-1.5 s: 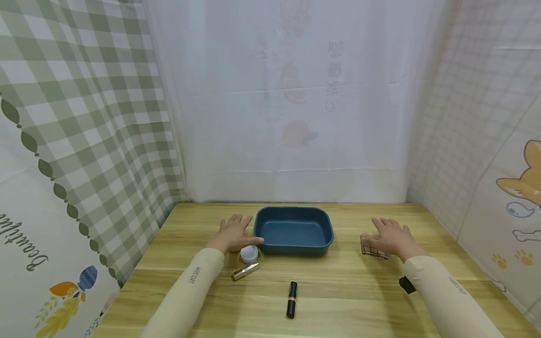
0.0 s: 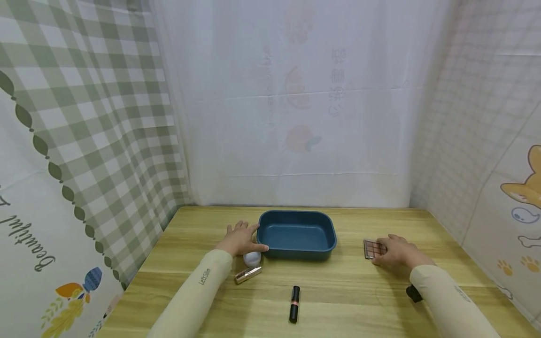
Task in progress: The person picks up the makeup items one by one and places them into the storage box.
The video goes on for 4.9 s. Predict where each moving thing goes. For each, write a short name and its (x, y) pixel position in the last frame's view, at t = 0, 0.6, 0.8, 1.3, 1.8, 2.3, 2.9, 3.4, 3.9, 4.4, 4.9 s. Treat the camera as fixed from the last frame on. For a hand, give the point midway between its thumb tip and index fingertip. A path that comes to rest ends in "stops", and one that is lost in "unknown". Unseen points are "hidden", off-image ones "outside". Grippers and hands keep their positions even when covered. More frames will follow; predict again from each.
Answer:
square eyeshadow palette: (376, 251) (374, 251) (372, 250) (367, 248) (363, 245) (360, 240) (351, 231) (342, 228) (331, 226) (322, 226) (315, 232)
right hand: (382, 253) (382, 255) (380, 254) (374, 252) (370, 249) (367, 246) (358, 237) (348, 233) (336, 231) (328, 230) (321, 236)

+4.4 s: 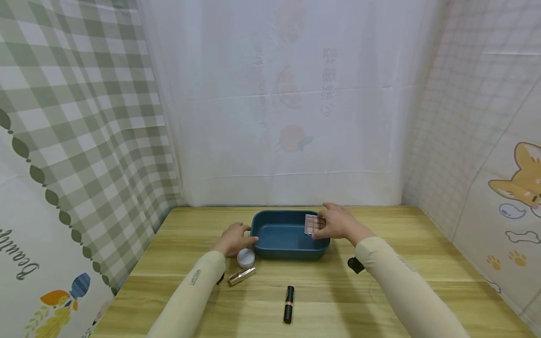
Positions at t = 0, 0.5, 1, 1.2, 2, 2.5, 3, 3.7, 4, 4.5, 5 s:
square eyeshadow palette: (315, 225) (309, 231) (307, 237) (307, 239) stops
right hand: (321, 229) (315, 235) (314, 241) (314, 242) (314, 241) (314, 234) (314, 230) (294, 257) (287, 278) (295, 305) (295, 308)

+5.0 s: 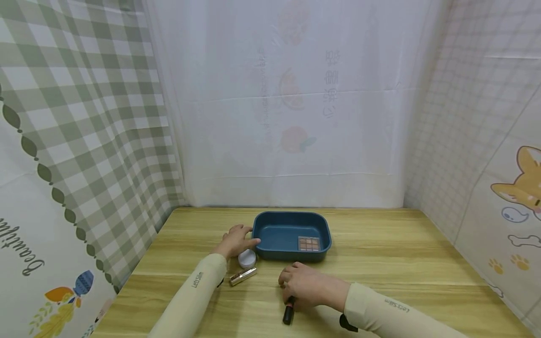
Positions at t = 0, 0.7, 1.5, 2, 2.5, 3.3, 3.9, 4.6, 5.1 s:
black lipstick tube: (290, 306) (288, 301) (290, 264) (299, 244) (307, 233) (312, 231) (305, 230) stops
right hand: (296, 309) (293, 306) (296, 270) (305, 250) (314, 239) (319, 234) (320, 235) (321, 230) (331, 228)

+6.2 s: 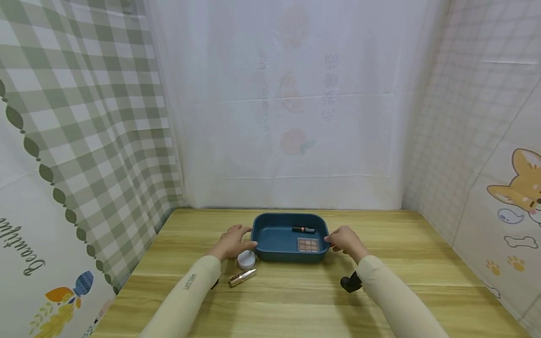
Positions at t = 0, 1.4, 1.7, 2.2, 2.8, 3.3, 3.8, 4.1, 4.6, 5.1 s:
left hand: (258, 239) (245, 241) (239, 242) (230, 244) (226, 248) (229, 248) (232, 250) stops

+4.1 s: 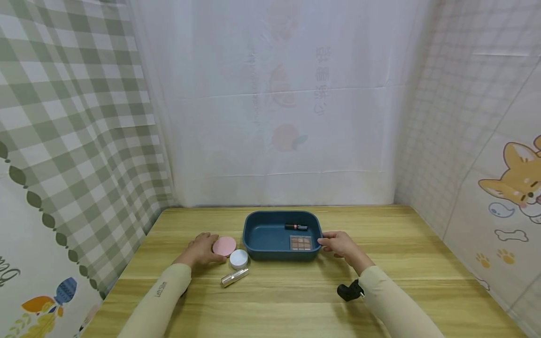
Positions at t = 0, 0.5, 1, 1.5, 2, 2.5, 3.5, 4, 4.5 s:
round pink compact: (224, 246) (224, 246) (223, 246) (219, 239) (226, 226) (244, 224) (269, 234) (275, 238) (277, 241)
left hand: (226, 250) (227, 252) (227, 251) (223, 242) (229, 231) (249, 228) (273, 237) (279, 241) (281, 242)

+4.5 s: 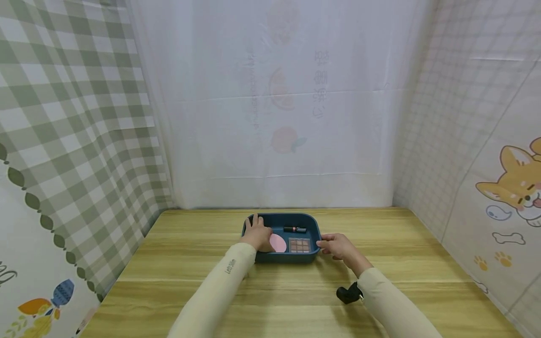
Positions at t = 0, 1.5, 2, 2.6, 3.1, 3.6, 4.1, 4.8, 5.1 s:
small round white jar: (237, 262) (237, 262) (237, 262) (237, 262) (237, 262) (237, 262) (237, 262) (232, 249) (231, 243)
left hand: (280, 244) (264, 230) (243, 229) (236, 249) (238, 260) (240, 265) (241, 266) (235, 254) (234, 248)

